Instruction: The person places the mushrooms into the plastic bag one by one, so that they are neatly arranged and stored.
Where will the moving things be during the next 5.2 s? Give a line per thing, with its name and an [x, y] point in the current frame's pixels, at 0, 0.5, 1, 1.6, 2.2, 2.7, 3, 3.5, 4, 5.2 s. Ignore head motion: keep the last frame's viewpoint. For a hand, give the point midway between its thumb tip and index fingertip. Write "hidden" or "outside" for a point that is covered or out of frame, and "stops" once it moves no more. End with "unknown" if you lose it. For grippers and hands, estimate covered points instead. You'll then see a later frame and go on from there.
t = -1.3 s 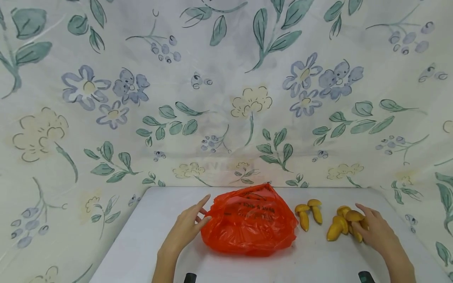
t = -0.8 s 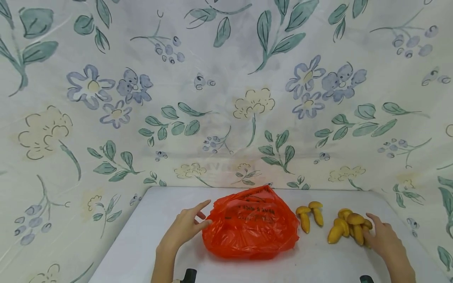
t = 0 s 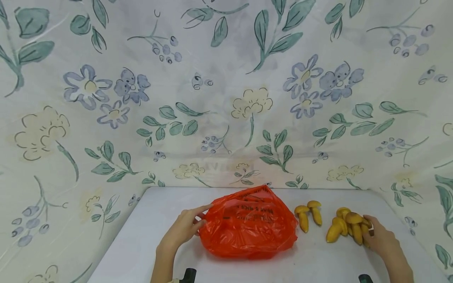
yellow mushroom: [365, 231] [365, 231] [367, 230] [371, 226] [371, 223] [372, 221] [369, 219] [360, 216] [353, 215] [332, 214]
right hand: [351, 225] [353, 226] [355, 226] [357, 223] [358, 221] [358, 219] [355, 216] [345, 211] [339, 210] [316, 210]

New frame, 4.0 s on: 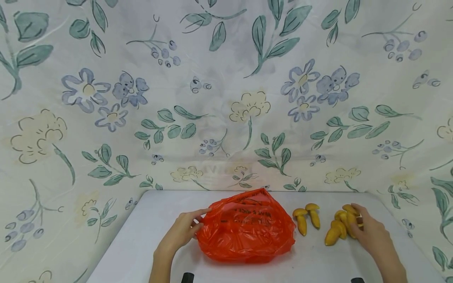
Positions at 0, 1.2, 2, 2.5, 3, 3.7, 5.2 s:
yellow mushroom: [351, 217] [330, 216] [313, 211] [309, 209] [297, 208] [282, 206] [242, 219]
right hand: [337, 213] [314, 213] [298, 207] [294, 206] [284, 204] [270, 204] [230, 217]

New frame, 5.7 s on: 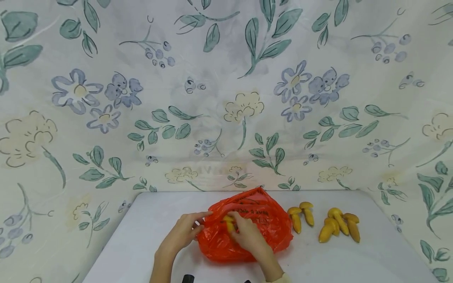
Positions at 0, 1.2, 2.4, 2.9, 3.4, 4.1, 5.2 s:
right hand: [217, 221] [215, 224] [220, 224] [230, 220] [240, 218] [262, 212] [298, 211]

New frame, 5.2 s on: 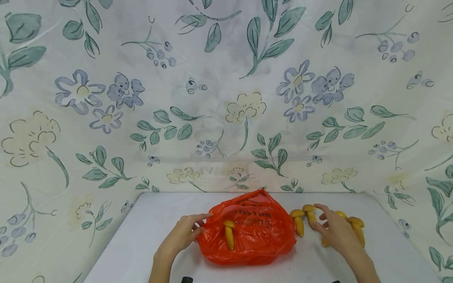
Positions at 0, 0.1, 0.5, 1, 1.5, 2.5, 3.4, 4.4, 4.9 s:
right hand: [300, 214] [303, 214] [310, 214] [318, 214] [328, 214] [338, 217] [345, 227] [346, 225] [347, 223]

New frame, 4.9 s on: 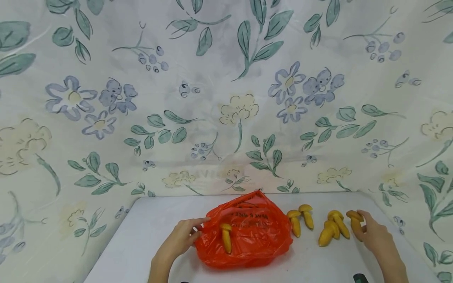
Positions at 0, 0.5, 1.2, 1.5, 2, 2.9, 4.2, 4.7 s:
yellow mushroom with brownish cap: [356, 224] [354, 222] [341, 219] [334, 219] [325, 219] [302, 211] [279, 209] [269, 212]
right hand: [343, 222] [340, 219] [328, 215] [321, 215] [312, 215] [289, 208] [267, 207] [257, 210]

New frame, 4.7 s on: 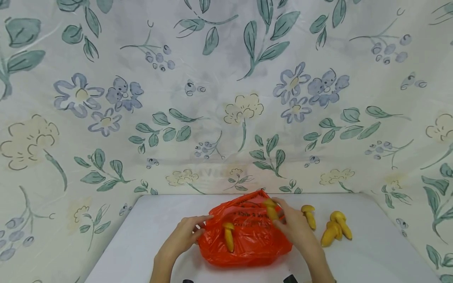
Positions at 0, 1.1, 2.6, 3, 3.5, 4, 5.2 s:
yellow mushroom with brownish cap: [272, 211] [259, 219] [248, 228] [245, 231] [242, 233] [240, 236] [243, 238]
right hand: [260, 209] [247, 216] [235, 225] [232, 227] [229, 229] [228, 232] [232, 229]

